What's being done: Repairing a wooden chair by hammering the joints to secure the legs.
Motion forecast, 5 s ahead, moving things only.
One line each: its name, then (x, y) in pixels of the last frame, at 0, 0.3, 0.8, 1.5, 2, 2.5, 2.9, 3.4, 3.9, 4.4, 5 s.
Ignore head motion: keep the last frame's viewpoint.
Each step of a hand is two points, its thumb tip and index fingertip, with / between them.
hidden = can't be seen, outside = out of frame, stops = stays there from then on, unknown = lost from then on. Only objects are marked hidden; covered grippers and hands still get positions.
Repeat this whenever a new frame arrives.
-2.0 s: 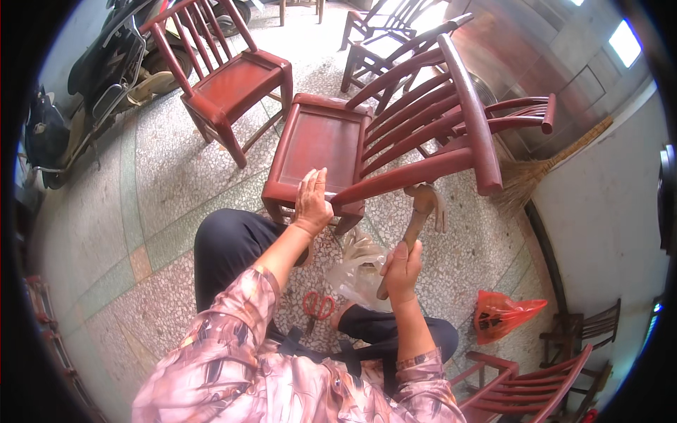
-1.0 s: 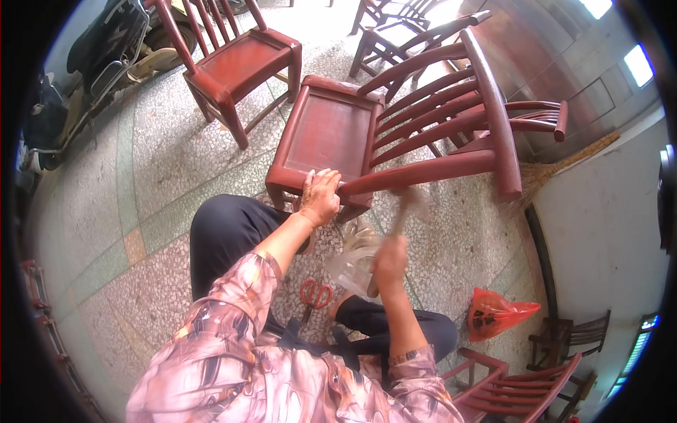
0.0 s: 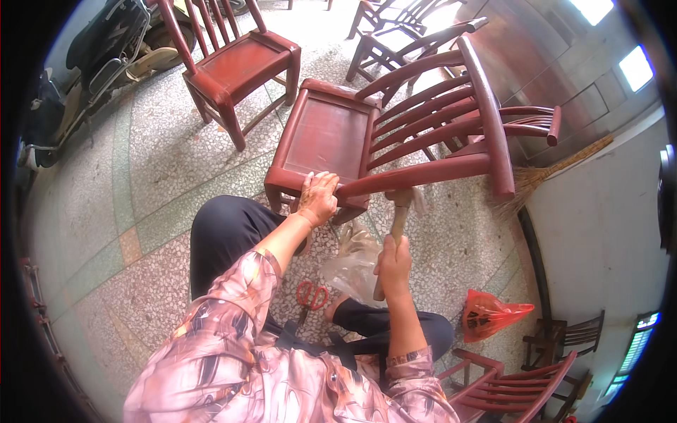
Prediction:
claw hammer with wooden handle: (398, 227) (433, 229) (402, 225) (393, 214) (401, 215) (398, 222) (385, 224) (388, 211) (384, 210) (388, 216) (400, 218)
right hand: (388, 237)/(387, 243) (422, 238)/(415, 243) (390, 235)/(388, 241) (390, 221)/(386, 233) (388, 223)/(386, 232) (393, 232)/(391, 241) (378, 233)/(376, 242) (387, 217)/(381, 230) (381, 217)/(380, 227) (381, 227)/(381, 233) (394, 231)/(396, 238)

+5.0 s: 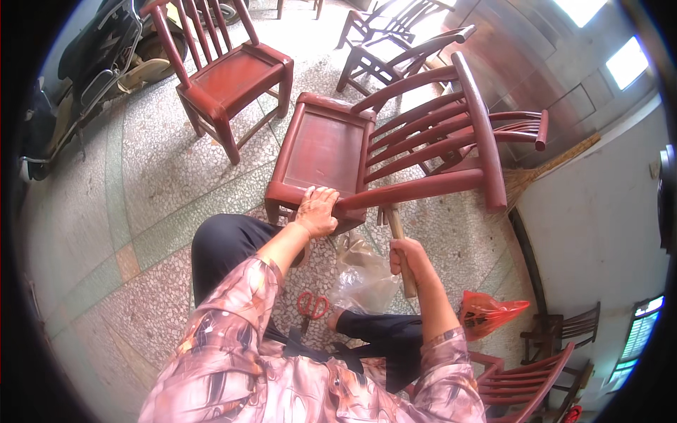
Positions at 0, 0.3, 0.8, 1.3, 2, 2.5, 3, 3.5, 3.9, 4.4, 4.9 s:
claw hammer with wooden handle: (397, 228) (390, 216) (386, 212) (393, 214) (385, 214) (388, 230) (387, 234) (387, 236) (386, 221) (411, 263) (391, 242)
right hand: (392, 241)/(393, 247) (392, 226)/(391, 233) (389, 217)/(389, 225) (388, 210)/(389, 219) (388, 220)/(389, 230) (383, 243)/(389, 246) (384, 247)/(390, 248) (384, 250)/(389, 245) (386, 240)/(389, 234) (401, 267)/(400, 268) (388, 252)/(381, 257)

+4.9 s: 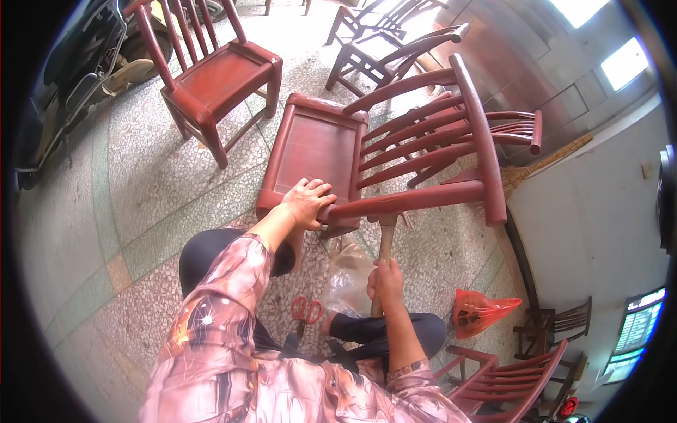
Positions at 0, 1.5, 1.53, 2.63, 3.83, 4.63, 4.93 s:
claw hammer with wooden handle: (385, 249) (389, 246) (389, 247) (377, 248) (380, 253) (385, 238) (404, 229)
right hand: (382, 258)/(375, 263) (385, 258)/(380, 267) (386, 258)/(381, 267) (384, 263)/(394, 258) (389, 272)/(401, 267) (386, 246)/(379, 257) (406, 236)/(400, 247)

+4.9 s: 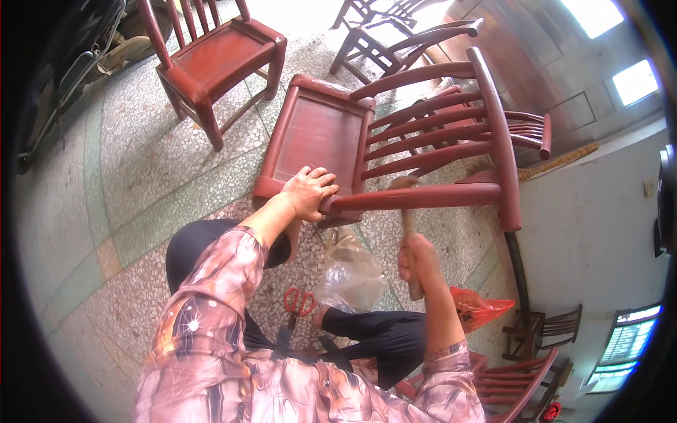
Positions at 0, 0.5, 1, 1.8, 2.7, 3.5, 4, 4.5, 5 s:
claw hammer with wooden handle: (409, 226) (403, 226) (393, 236) (392, 240) (398, 241) (386, 225) (416, 275) (385, 167) (373, 172)
right hand: (411, 234)/(404, 245) (405, 233)/(398, 245) (391, 243)/(389, 255) (388, 246)/(385, 257) (394, 251)/(390, 262) (386, 233)/(385, 245) (420, 293)/(426, 296) (400, 173)/(418, 169) (382, 177)/(405, 180)

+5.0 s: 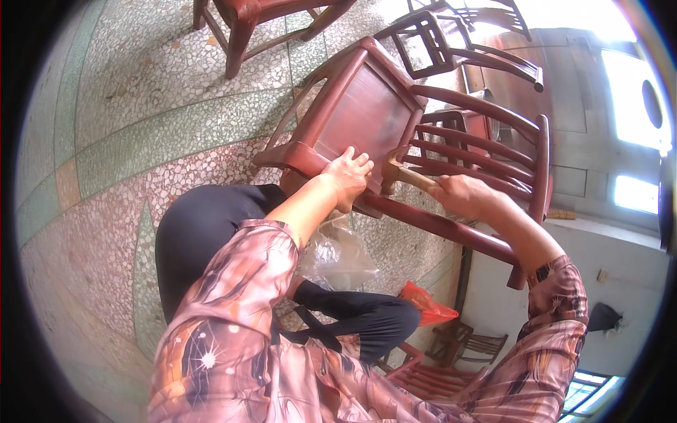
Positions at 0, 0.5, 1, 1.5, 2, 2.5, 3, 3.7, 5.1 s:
claw hammer with wooden handle: (419, 181) (417, 193) (426, 178) (430, 191) (401, 309) (382, 246) (411, 264) (380, 245) (389, 244)
left hand: (345, 204)/(365, 170) (347, 208)/(367, 171) (345, 207)/(365, 170) (348, 201)/(370, 172) (339, 194)/(363, 166) stops
right hand: (430, 193)/(442, 199) (429, 197)/(449, 212) (434, 184)/(443, 201) (441, 202)/(459, 217) (402, 332)/(386, 332) (373, 264)/(370, 263) (394, 271)/(389, 271) (367, 263)/(366, 264) (388, 261)/(382, 262)

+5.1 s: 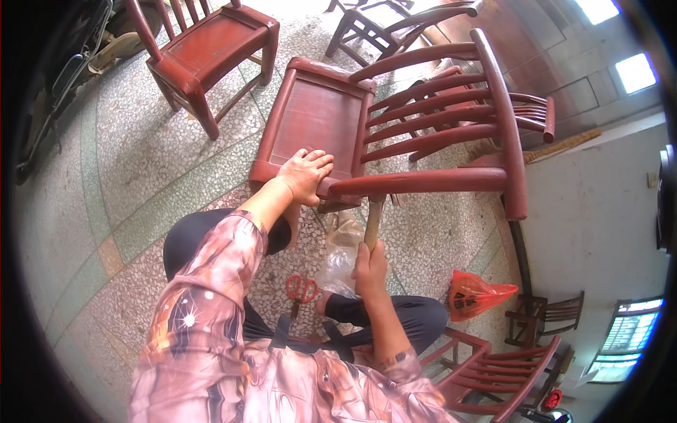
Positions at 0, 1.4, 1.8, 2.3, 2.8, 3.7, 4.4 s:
claw hammer with wooden handle: (372, 228) (447, 257) (401, 239) (374, 236) (368, 235) (379, 233) (403, 238)
right hand: (375, 245)/(374, 249) (412, 264)/(406, 265) (388, 258)/(386, 261) (364, 254)/(364, 257) (370, 256)/(368, 258) (363, 250)/(374, 249) (389, 256)/(386, 260)

